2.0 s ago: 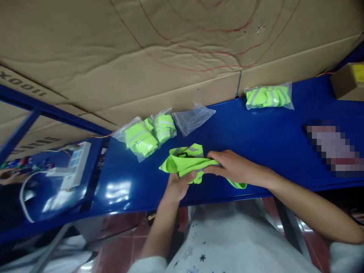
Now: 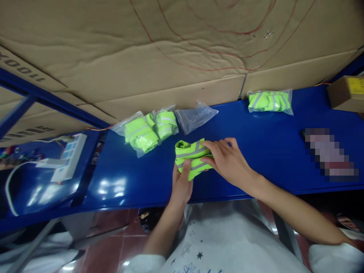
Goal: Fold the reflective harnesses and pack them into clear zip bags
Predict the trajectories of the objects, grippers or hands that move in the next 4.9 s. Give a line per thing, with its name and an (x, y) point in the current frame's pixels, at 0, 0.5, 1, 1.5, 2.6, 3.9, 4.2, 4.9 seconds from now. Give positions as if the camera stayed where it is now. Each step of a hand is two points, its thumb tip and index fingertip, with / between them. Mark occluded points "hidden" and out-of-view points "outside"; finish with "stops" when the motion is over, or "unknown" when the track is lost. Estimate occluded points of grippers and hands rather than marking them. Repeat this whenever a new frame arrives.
neon yellow reflective harness: (193, 159) (203, 166) (217, 164) (227, 161) (221, 140) (221, 132) (219, 133) (216, 140)
clear zip bag: (196, 118) (196, 118) (196, 118) (196, 118) (211, 123) (202, 122) (198, 119) (193, 128)
left hand: (188, 158)/(187, 149) (191, 159)/(206, 155) (204, 158)/(210, 152) (222, 159)/(204, 131) (213, 130)/(215, 131) (215, 141)/(219, 133) (214, 145)/(220, 131) (213, 145)/(218, 130)
right hand: (204, 158)/(202, 147) (215, 158)/(212, 150) (231, 153)/(216, 140) (233, 138)/(210, 140) (214, 148)/(217, 136) (216, 137)/(218, 119) (213, 140)/(215, 119) (210, 151)/(210, 124)

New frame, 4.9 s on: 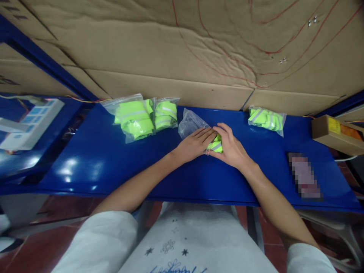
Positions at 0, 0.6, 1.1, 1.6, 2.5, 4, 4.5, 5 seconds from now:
neon yellow reflective harness: (215, 143) (222, 146) (216, 148) (212, 146) (210, 148) (200, 152) (200, 159) (204, 159)
clear zip bag: (194, 127) (193, 133) (192, 135) (190, 139) (194, 149) (200, 152) stops
left hand: (209, 147)/(218, 135) (207, 148)/(218, 137) (214, 151)/(215, 135) (216, 152)/(209, 137) (220, 161)/(210, 143) (216, 143)/(211, 143) (202, 145)/(202, 143) (199, 140)/(203, 142)
right hand: (206, 153)/(212, 127) (213, 150)/(221, 141) (216, 140)/(217, 139) (213, 153)/(207, 140) (215, 146)/(210, 140) (217, 152)/(210, 143) (220, 147)/(230, 151) (223, 144)/(227, 147)

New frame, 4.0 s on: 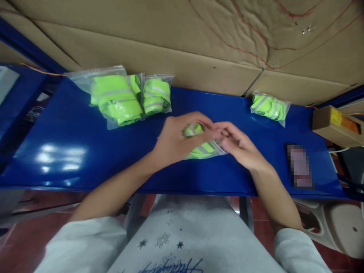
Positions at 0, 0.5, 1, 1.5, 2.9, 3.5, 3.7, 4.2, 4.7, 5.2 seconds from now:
neon yellow reflective harness: (199, 143) (199, 150) (203, 150) (200, 153) (204, 159) (205, 160) (211, 154) (206, 156) (203, 160) (200, 165)
clear zip bag: (200, 143) (199, 147) (203, 147) (199, 150) (204, 157) (204, 157) (210, 152) (206, 153) (203, 157) (200, 163)
left hand: (220, 133)/(213, 131) (202, 134)/(201, 131) (197, 128)/(202, 130) (197, 128)/(199, 132) (201, 134)/(201, 139) (202, 135)/(206, 136) (198, 129)/(199, 131) (197, 129)/(194, 132) (199, 135)/(198, 136) (201, 140)/(200, 144)
right hand: (221, 144)/(211, 132) (223, 137)/(232, 141) (226, 133)/(229, 137) (223, 136)/(226, 140) (218, 141)/(219, 141) (218, 139)/(220, 141) (224, 136)/(226, 138) (221, 141)/(223, 141) (217, 143)/(218, 143) (209, 146)/(211, 146)

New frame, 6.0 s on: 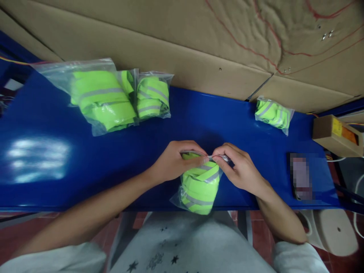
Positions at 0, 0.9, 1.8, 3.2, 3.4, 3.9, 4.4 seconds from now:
neon yellow reflective harness: (200, 184) (203, 177) (150, 88) (143, 83) stops
clear zip bag: (199, 183) (202, 176) (150, 82) (143, 79) stops
neon yellow reflective harness: (274, 114) (274, 114) (274, 114) (260, 122) (257, 122) (260, 116) (260, 116)
clear zip bag: (275, 115) (275, 115) (275, 115) (260, 124) (257, 124) (258, 118) (258, 118)
left hand: (209, 160)/(207, 159) (198, 149)/(202, 149) (162, 129)/(163, 121) (197, 153)/(204, 149) (198, 154)/(204, 152) (215, 163)/(215, 165) (211, 160)/(210, 159)
right hand: (215, 159)/(212, 159) (225, 150)/(222, 150) (176, 61)/(175, 64) (282, 136)/(273, 134) (264, 142)/(264, 138) (248, 139)/(247, 136) (251, 138)/(249, 136)

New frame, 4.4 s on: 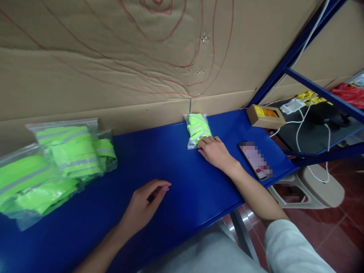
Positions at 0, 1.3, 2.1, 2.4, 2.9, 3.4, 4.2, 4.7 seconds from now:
neon yellow reflective harness: (198, 129) (190, 134) (167, 156) (165, 155) (155, 160) (143, 163) (149, 168) (150, 171)
clear zip bag: (198, 131) (191, 135) (167, 159) (166, 159) (160, 162) (156, 164) (162, 169) (164, 168)
left hand: (167, 188)/(170, 186) (165, 188)/(168, 186) (163, 188)/(162, 195) (160, 184)/(162, 187) (158, 187)/(163, 187) (156, 193)/(159, 197) (156, 193)/(159, 204) (141, 175)/(152, 167)
right hand: (201, 148)/(200, 147) (181, 151)/(177, 151) (158, 189)/(164, 185) (164, 183)/(168, 184) (167, 180)/(168, 182) (169, 175)/(170, 178) (173, 170)/(174, 170) (182, 147)/(187, 150)

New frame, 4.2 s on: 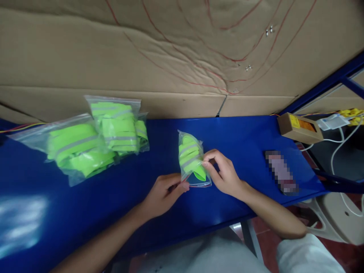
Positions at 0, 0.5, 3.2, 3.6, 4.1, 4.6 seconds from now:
neon yellow reflective harness: (192, 158) (197, 161) (192, 158) (200, 147) (200, 153) (198, 159)
clear zip bag: (193, 160) (199, 160) (17, 232) stops
left hand: (187, 182)/(186, 193) (175, 162)/(181, 156) (143, 204)/(131, 181) (201, 174)/(193, 154) (197, 174)/(192, 165) (193, 172)/(198, 152)
right hand: (205, 163)/(205, 164) (220, 143)/(220, 147) (197, 168)/(194, 149) (219, 141)/(220, 129) (218, 154)/(208, 142) (207, 172)/(204, 141)

